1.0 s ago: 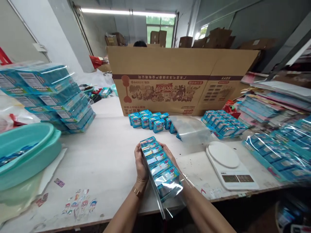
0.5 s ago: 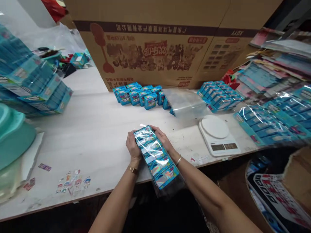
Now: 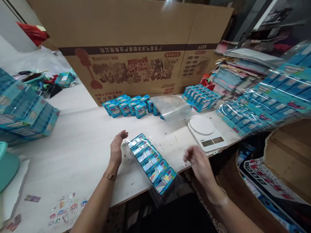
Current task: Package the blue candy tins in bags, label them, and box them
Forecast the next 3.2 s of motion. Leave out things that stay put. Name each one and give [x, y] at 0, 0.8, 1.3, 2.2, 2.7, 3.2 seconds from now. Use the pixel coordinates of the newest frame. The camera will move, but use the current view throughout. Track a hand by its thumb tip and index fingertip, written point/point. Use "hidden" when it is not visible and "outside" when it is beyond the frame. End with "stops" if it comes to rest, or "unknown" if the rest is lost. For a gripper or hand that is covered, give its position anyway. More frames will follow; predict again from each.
bagged tray of blue candy tins: [152, 164] [178, 144] [272, 103] [254, 108] stops
left hand: [120, 135]/[127, 132] [160, 119]/[158, 119] [257, 78]/[248, 88] [134, 160]/[131, 158] unknown
right hand: [189, 148]/[184, 153] [213, 164]/[198, 162] outside/[304, 123] [193, 132]/[191, 132] [162, 104]/[165, 106] [162, 104]/[162, 110]

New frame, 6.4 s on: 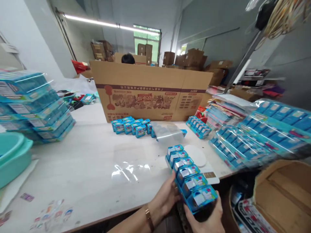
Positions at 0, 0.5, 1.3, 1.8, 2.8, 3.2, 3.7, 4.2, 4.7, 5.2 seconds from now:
tray of blue candy tins: [189, 178] [150, 174] [131, 176] stops
clear plastic bag: [132, 165] [129, 173] [87, 196] [93, 196] [112, 226] outside outside outside outside outside
left hand: [174, 169]/[187, 178] [125, 175]/[124, 162] [66, 192]/[66, 180] [73, 180]/[75, 175] [33, 223]/[39, 225] [113, 211]/[115, 223] [140, 214]/[135, 229] outside [128, 232]/[139, 226] [134, 208]/[136, 199]
right hand: [184, 203]/[212, 195] [148, 194]/[171, 178] [132, 202]/[158, 177] outside outside outside outside [182, 219]/[168, 232] outside [157, 186]/[159, 188]

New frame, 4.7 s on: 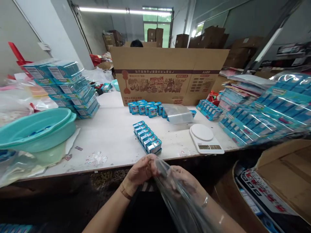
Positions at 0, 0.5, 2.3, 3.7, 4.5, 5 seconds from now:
tray of blue candy tins: [147, 137] [147, 137] [140, 122] [147, 133] [146, 141] [145, 138]
clear plastic bag: [187, 204] [189, 189] [139, 100] [152, 141] [149, 147] [147, 144]
left hand: [148, 160]/[155, 160] [151, 152]/[151, 150] [132, 111]/[129, 116] [134, 122]/[133, 119] [129, 119]/[135, 125] [136, 120]/[140, 124]
right hand: [171, 173]/[169, 177] [168, 142]/[169, 146] unknown

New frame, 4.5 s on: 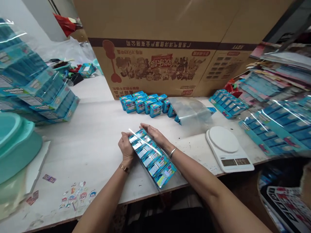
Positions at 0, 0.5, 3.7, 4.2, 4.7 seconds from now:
tray of blue candy tins: [152, 157] [149, 155] outside stops
tray of blue candy tins: [228, 104] [228, 104] [234, 97] [238, 124] [144, 166]
clear plastic bag: [155, 163] [153, 160] outside stops
left hand: [123, 130]/[133, 136] [135, 133]/[140, 132] unknown
right hand: [149, 124]/[143, 124] [181, 186]/[172, 192] [225, 104]/[247, 103] [224, 141]/[262, 129] [149, 183]/[168, 161]

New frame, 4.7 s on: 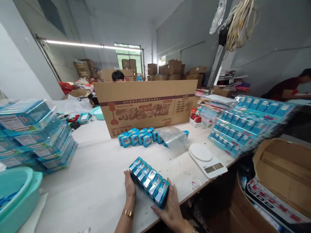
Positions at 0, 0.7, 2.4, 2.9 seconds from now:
tray of blue candy tins: [149, 181] [159, 174] stops
clear plastic bag: hidden [174, 138] [222, 197] [218, 208]
left hand: [126, 169]/[137, 169] [163, 137]/[161, 140] [211, 192]/[201, 183] unknown
right hand: [155, 209]/[166, 181] [185, 136]/[186, 138] [280, 212]/[252, 195] [262, 205]/[254, 218]

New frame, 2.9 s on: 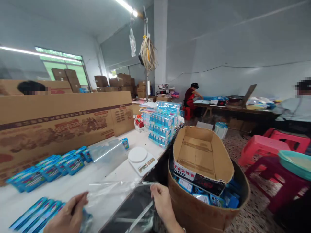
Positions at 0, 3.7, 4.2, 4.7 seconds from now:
tray of blue candy tins: [41, 217] [39, 210] [29, 203] [27, 198]
clear plastic bag: [121, 206] [23, 184] [32, 171] [21, 166]
right hand: [152, 181]/[154, 195] [60, 199]/[64, 208] [39, 185]/[49, 186] [36, 176]/[50, 177]

